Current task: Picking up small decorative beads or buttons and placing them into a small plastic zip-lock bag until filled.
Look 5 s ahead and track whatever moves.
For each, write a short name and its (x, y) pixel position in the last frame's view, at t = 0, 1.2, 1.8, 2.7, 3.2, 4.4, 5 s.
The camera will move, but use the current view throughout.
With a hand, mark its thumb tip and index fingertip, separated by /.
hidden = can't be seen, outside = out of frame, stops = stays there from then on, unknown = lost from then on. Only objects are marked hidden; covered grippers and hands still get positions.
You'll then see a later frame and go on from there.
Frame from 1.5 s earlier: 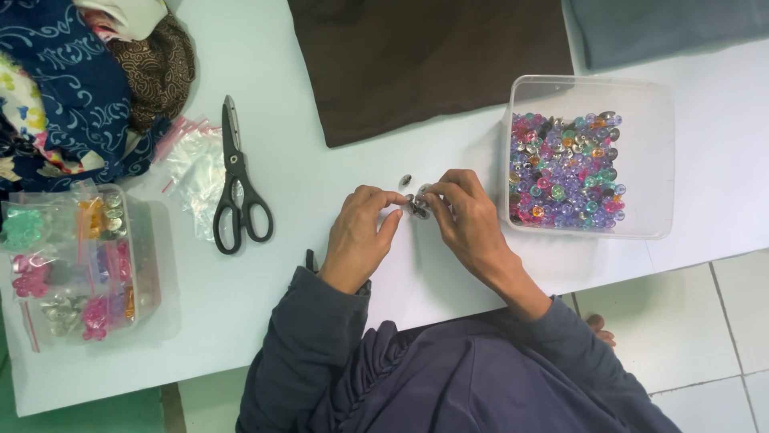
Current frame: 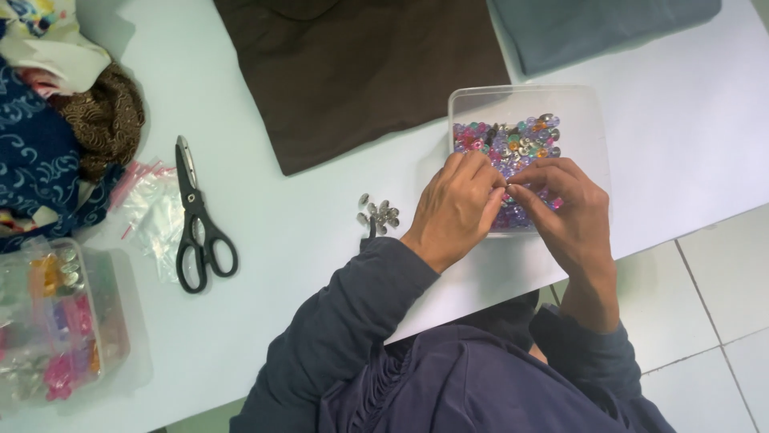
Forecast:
small clear zip-lock bag with red strip: hidden hidden hidden (99, 274) (192, 286) (341, 274) (341, 278)
bunch of dark metallic buttons: (380, 215) (368, 224) (357, 231) stops
left hand: (498, 190)/(496, 189) (371, 240)/(358, 215) (231, 251)/(218, 238) (108, 298)/(121, 287) (170, 281)/(182, 271) (335, 278)/(332, 273) (336, 284)/(335, 280)
right hand: (507, 189)/(514, 182) (388, 211)/(370, 205) (276, 242)/(264, 237) (102, 242)/(111, 236) (205, 314)/(197, 307) (357, 268)/(352, 265) (355, 266)/(349, 265)

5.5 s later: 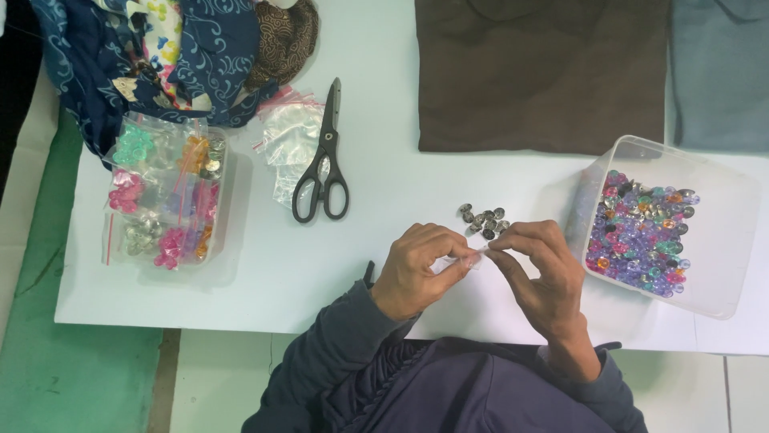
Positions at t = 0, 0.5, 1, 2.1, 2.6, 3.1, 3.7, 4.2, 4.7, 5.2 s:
small clear zip-lock bag with red strip: (476, 256) (457, 238) (310, 146) (308, 142) (296, 155) stops
small clear zip-lock bag with red strip: hidden hidden hidden (267, 112) (211, 101) (318, 209) (447, 263) (475, 274) (464, 255) (438, 271)
left hand: (474, 258)/(474, 258) (451, 243)/(451, 239) (272, 142)/(249, 127) (263, 128)/(250, 100) (199, 122)/(172, 80) (292, 204)/(275, 161) (441, 264)/(446, 256) (477, 273)/(466, 286) (477, 278)/(482, 268) (460, 283)/(451, 286)
right hand: (489, 250)/(493, 244) (470, 236)/(465, 233) (314, 127)/(317, 123) (311, 140)/(302, 122) (302, 139)/(294, 120) (324, 152)/(317, 143) (456, 268)/(453, 257) (496, 288)/(499, 282) (484, 278)/(483, 277) (454, 296)/(461, 299)

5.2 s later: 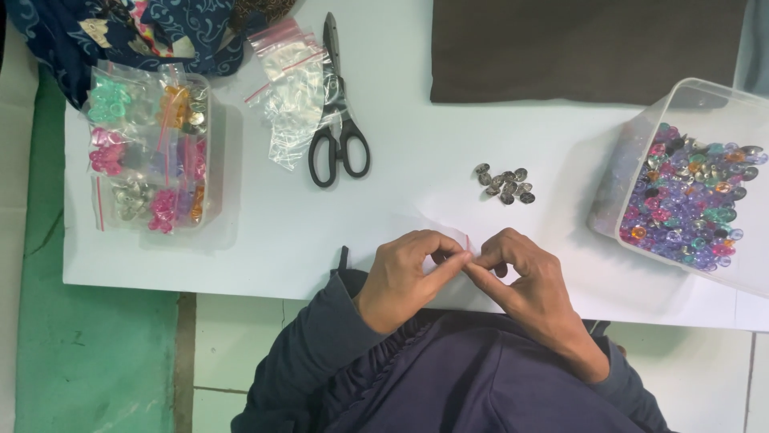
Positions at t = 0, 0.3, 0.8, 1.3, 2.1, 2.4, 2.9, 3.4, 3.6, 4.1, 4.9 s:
small clear zip-lock bag with red strip: (447, 239) (464, 243) (471, 249) (473, 238) (473, 244) (470, 242) (447, 228) (450, 213) stops
left hand: (471, 254)/(462, 257) (467, 265)/(452, 265) (471, 267)/(459, 256) (494, 267)/(477, 205) (491, 253)/(481, 210) (492, 257)/(474, 212) (472, 247)/(449, 204) (481, 235)/(456, 187) (486, 243)/(459, 188) (486, 238)/(460, 185) (479, 232)/(456, 182)
right hand: (464, 266)/(472, 270) (465, 267)/(469, 274) (490, 246)/(502, 253) (488, 242)/(502, 243) (494, 240)/(475, 230) (465, 252)/(474, 229) (478, 243)/(473, 225) (479, 173)/(495, 166) (492, 173)/(501, 172) (483, 197)/(484, 193) (485, 192)/(489, 185)

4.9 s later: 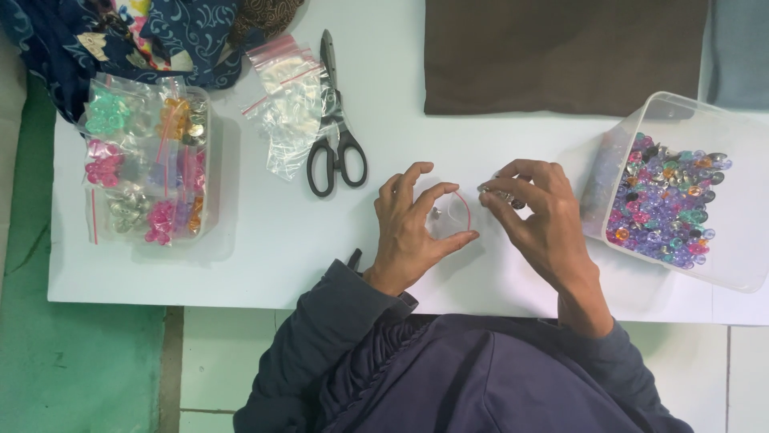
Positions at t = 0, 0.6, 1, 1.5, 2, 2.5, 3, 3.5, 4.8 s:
small clear zip-lock bag with red strip: (448, 216) (458, 220) (453, 218) (460, 224) (458, 228) (466, 234) (459, 221) stops
bunch of dark metallic buttons: (508, 197) (508, 197) (508, 197) (508, 197) (508, 197) (508, 197) (508, 197) (455, 235) (453, 229)
left hand: (478, 235)/(455, 187) (488, 244)/(465, 189) (481, 238)/(462, 192) (488, 250)/(467, 197) (486, 250)/(468, 206) (493, 255)/(468, 210) (483, 242)/(463, 197) (491, 244)/(470, 195) (488, 242)/(470, 197)
right hand: (482, 196)/(486, 189) (496, 207)/(496, 196) (485, 208)/(486, 203) (506, 174)/(510, 161) (480, 219)/(479, 205) (493, 193)/(496, 191) (504, 198)/(503, 191) (504, 205)/(507, 201) (503, 195)/(505, 186)

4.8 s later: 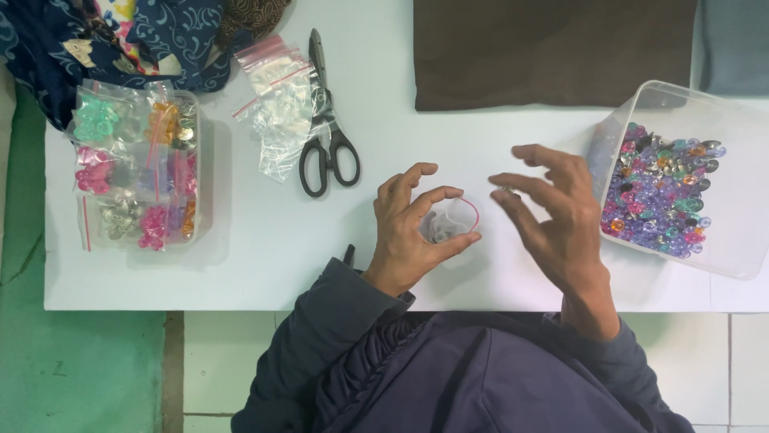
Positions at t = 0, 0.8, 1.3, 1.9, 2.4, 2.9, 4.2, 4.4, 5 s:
small clear zip-lock bag with red strip: (452, 220) (452, 216) (458, 224) (458, 219) (458, 219) (455, 209) (474, 190) (480, 188) (487, 186)
bunch of dark metallic buttons: (442, 227) (444, 223) (447, 228) (447, 226) (444, 225) (447, 218) (466, 207) (469, 204) (477, 205)
left hand: (479, 239)/(459, 194) (480, 233)/(459, 190) (484, 247)/(460, 200) (486, 240)/(463, 192) (485, 237)/(465, 191) (487, 229)/(457, 182) (467, 203)/(460, 200) (466, 194)/(466, 191) (476, 219)/(473, 196)
right hand: (493, 192)/(494, 182) (496, 195)/(495, 187) (518, 192)/(508, 186) (529, 197)/(521, 182) (527, 208)/(513, 206) (506, 216)/(500, 197) (473, 204)/(477, 189) (478, 204)/(482, 200) (491, 193)/(491, 192)

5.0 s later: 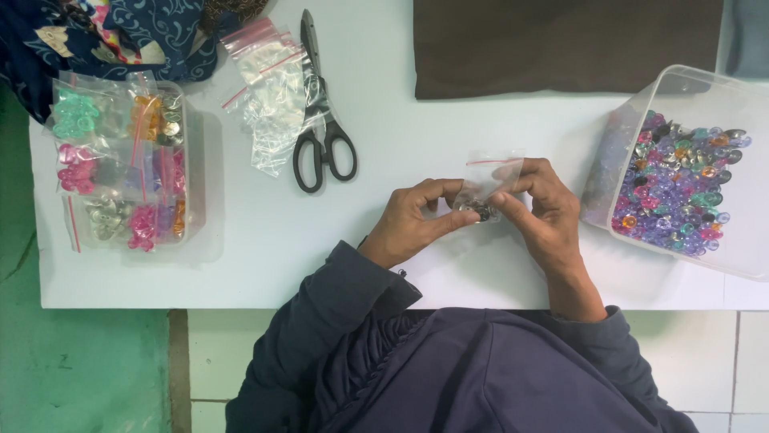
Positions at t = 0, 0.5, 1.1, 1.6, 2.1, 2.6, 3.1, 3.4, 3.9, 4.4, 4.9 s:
small clear zip-lock bag with red strip: (489, 186) (502, 178) (475, 206) (476, 185) (478, 189) (488, 189) (482, 193) (488, 186) (484, 189) (487, 183) (490, 180)
left hand: (477, 223)/(474, 196) (469, 208)/(468, 181) (457, 204)/(460, 198) (454, 191)/(445, 195) (467, 203)/(457, 202) (467, 202)/(460, 199) (461, 201)/(454, 196) (476, 219)/(464, 207) (465, 202)/(465, 196) (463, 194)/(468, 188) (473, 222)/(472, 193)
right hand: (493, 194)/(493, 192) (487, 196)/(486, 196) (477, 207)/(481, 191) (480, 189)/(489, 190) (471, 209)/(478, 203) (475, 201)/(476, 200) (477, 195)/(486, 196) (485, 201)/(487, 205) (479, 201)/(484, 205) (471, 215)/(477, 208) (475, 213)/(479, 203)

